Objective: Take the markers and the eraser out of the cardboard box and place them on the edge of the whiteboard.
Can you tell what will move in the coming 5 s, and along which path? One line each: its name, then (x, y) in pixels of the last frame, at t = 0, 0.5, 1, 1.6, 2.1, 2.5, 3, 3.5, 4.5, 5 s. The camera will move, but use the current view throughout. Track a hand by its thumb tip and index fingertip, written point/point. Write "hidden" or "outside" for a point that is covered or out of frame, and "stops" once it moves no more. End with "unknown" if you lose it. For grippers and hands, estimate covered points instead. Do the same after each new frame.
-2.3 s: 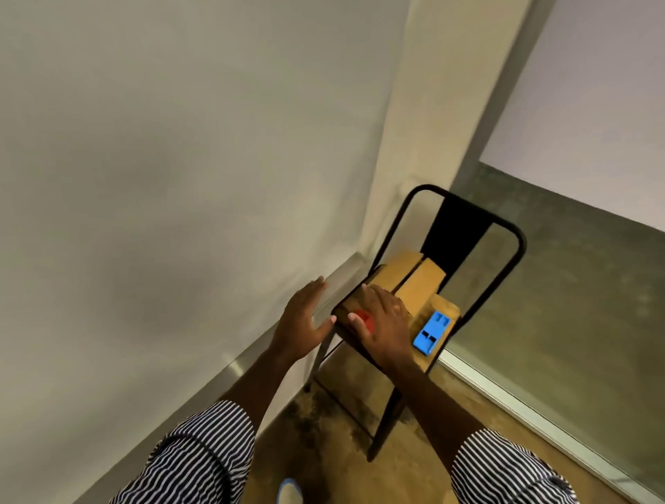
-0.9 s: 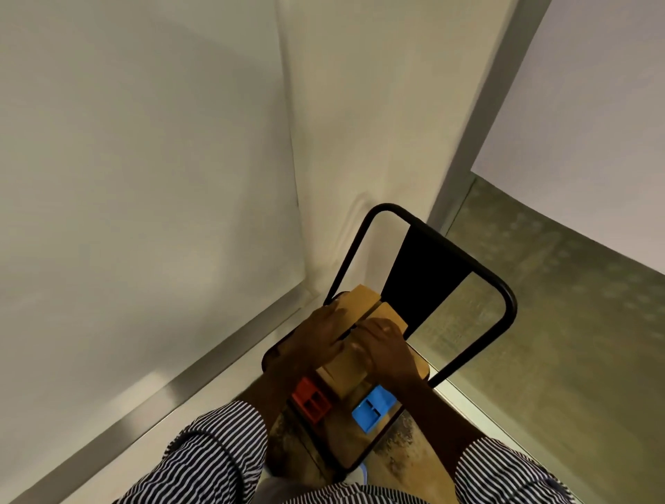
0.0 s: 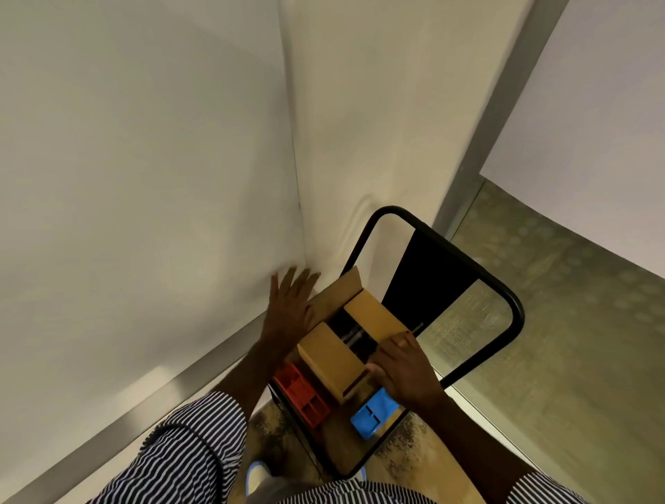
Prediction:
brown cardboard box: (348, 338) (354, 341) (358, 346) (359, 348) (355, 352) (353, 354) (351, 352) (352, 353) (353, 356) (340, 358)
marker with white and blue cap: hidden hidden hidden (356, 355) (356, 355) (356, 355) hidden hidden (347, 322) (317, 287)
white marker with blue cap: hidden hidden hidden (349, 344) (349, 344) (349, 344) hidden hidden (338, 324) (307, 290)
white marker with blue cap: hidden hidden hidden (345, 339) (345, 339) (345, 339) hidden hidden (334, 324) (297, 291)
left hand: (311, 308)/(314, 275) (306, 317)/(314, 290) (354, 362)/(362, 345) (336, 347)/(330, 353) (313, 371)/(316, 364) (348, 360)/(346, 356) (342, 383)/(331, 346) (342, 387)/(326, 354) (337, 345)/(327, 310) (307, 292)/(297, 265)
right hand: (368, 359)/(374, 359) (388, 387)/(380, 384) (371, 340)/(380, 315) (404, 313)/(403, 304) (416, 327)/(416, 300) (366, 341)/(357, 331) (344, 344)/(334, 335) (337, 347)/(332, 331) (345, 333)/(340, 323) (308, 300)/(307, 290)

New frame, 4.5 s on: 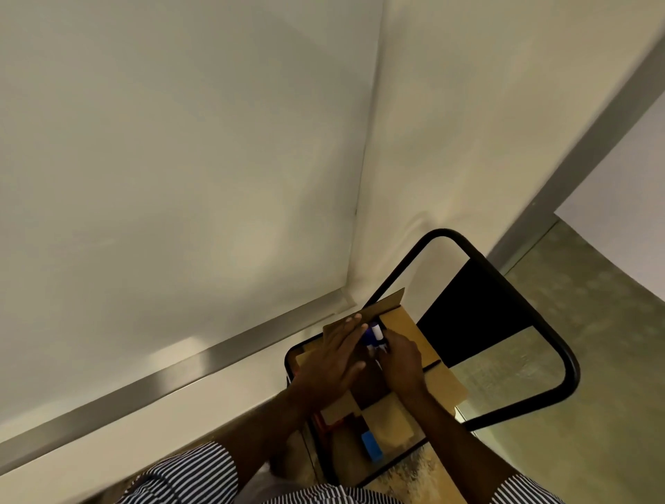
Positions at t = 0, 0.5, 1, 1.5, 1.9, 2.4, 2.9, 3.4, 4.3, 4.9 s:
brown cardboard box: (379, 374) (365, 372) (365, 372) (365, 372) (365, 372) hidden hidden hidden hidden hidden
marker with white and blue cap: (379, 338) (358, 298) (235, 319) outside outside outside outside outside outside outside
white marker with blue cap: (370, 338) (349, 298) (240, 317) (15, 399) outside outside outside outside outside outside
white marker with blue cap: (366, 337) (340, 297) (221, 326) outside outside outside outside outside outside outside
left hand: (365, 359)/(363, 321) (348, 300)/(344, 271) (244, 318)/(241, 305) (11, 387)/(20, 369) outside outside outside outside outside outside
right hand: (374, 348)/(372, 337) (347, 308)/(348, 298) (242, 326)/(243, 309) (57, 382)/(63, 370) outside outside outside outside outside outside

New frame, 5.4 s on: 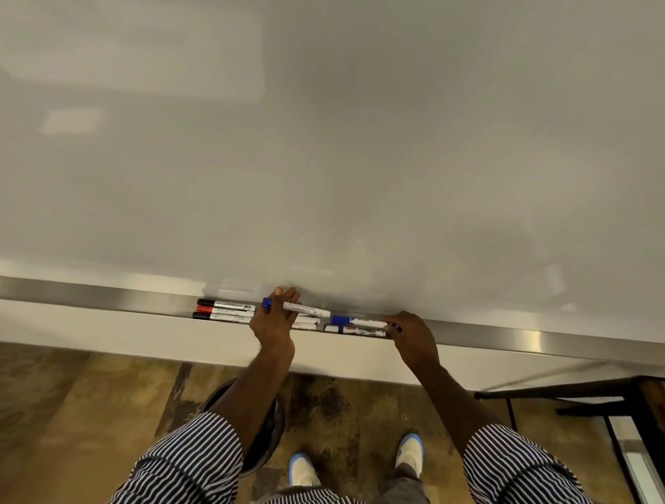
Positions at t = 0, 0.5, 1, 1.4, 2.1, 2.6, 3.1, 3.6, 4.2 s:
white marker with blue cap: (297, 309) (302, 307) (333, 310) (360, 314) (360, 315) (357, 316) stops
left hand: (277, 293)/(284, 294) (282, 290)/(288, 291) (318, 293)/(322, 294) (328, 296)/(333, 299) (295, 300)/(312, 301) (295, 298)/(308, 298) (293, 298)/(305, 296) (308, 301)/(313, 299) (409, 324)/(404, 306)
right hand: (388, 325)/(385, 325) (381, 326)/(377, 326) (367, 316)/(365, 311) (385, 322)/(380, 317) (388, 317)/(384, 316) (387, 319)/(381, 316) (385, 322)/(382, 318) (382, 321)/(383, 311) (437, 336)/(450, 317)

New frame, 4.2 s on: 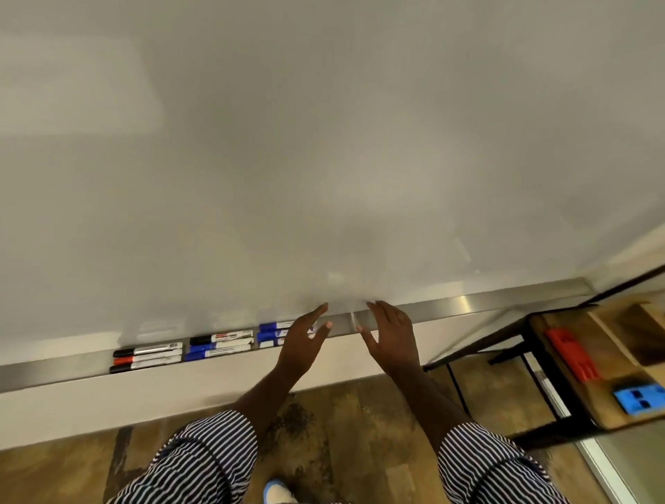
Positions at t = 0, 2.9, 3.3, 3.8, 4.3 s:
red whiteboard eraser: (572, 354) (578, 356) (563, 361) (514, 347) (428, 322)
left hand: (332, 320)/(327, 304) (585, 348)/(577, 337) (552, 367)/(552, 345) (508, 356)/(506, 330) (422, 339)/(416, 312)
right hand: (360, 324)/(369, 304) (589, 369)/(598, 353) (584, 381)/(587, 356) (537, 371)/(536, 336) (450, 335)/(441, 311)

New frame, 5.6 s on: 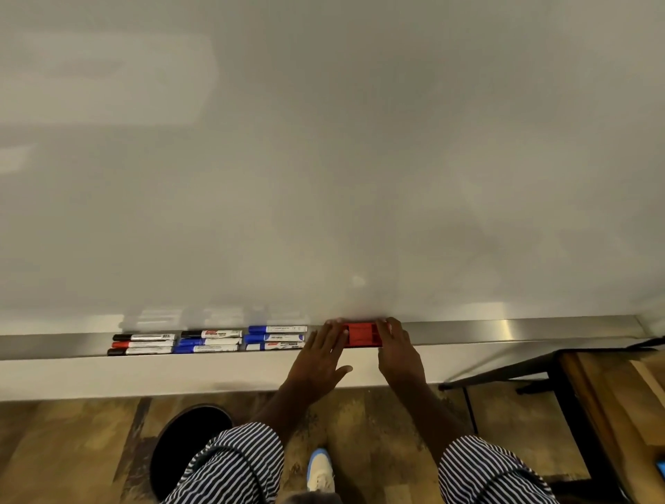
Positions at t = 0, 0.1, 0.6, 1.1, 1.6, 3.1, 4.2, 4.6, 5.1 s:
blue whiteboard eraser: (661, 469) (661, 469) (661, 469) (661, 469) (661, 469) outside (616, 476) (524, 435) (373, 389)
left hand: (349, 366)/(339, 335) (350, 365)/(340, 333) (397, 360)/(382, 321) (538, 411)/(512, 353) outside/(662, 442) outside (632, 496)/(616, 463) (560, 473)/(533, 432) (375, 438)/(360, 394)
right hand: (382, 347)/(380, 320) (381, 348)/(380, 320) (411, 353)/(422, 318) (525, 392)/(555, 362) outside outside outside/(650, 459) (559, 464)/(549, 419) (403, 419)/(392, 377)

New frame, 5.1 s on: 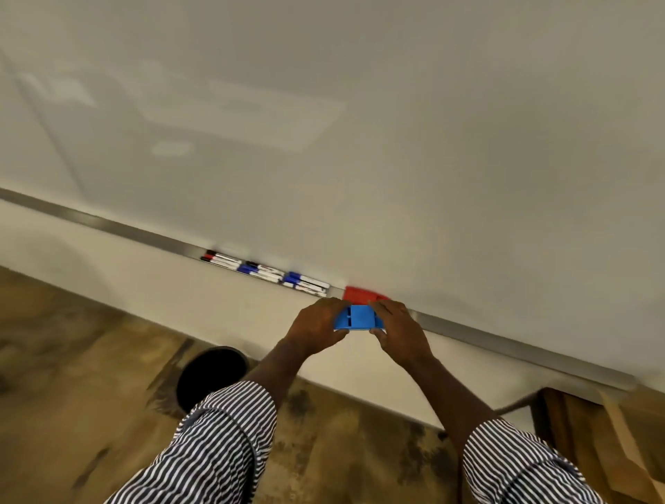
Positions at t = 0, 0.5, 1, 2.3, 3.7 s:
blue whiteboard eraser: (359, 318) (263, 279) (204, 246) (168, 236) (168, 237)
left hand: (348, 330)/(347, 301) (251, 292)/(246, 266) (193, 258)/(189, 236) (153, 248)/(158, 228) (160, 248)/(161, 229)
right hand: (371, 330)/(372, 301) (275, 287)/(274, 261) (213, 254)/(212, 232) (170, 242)/(178, 228) (162, 247)/(178, 234)

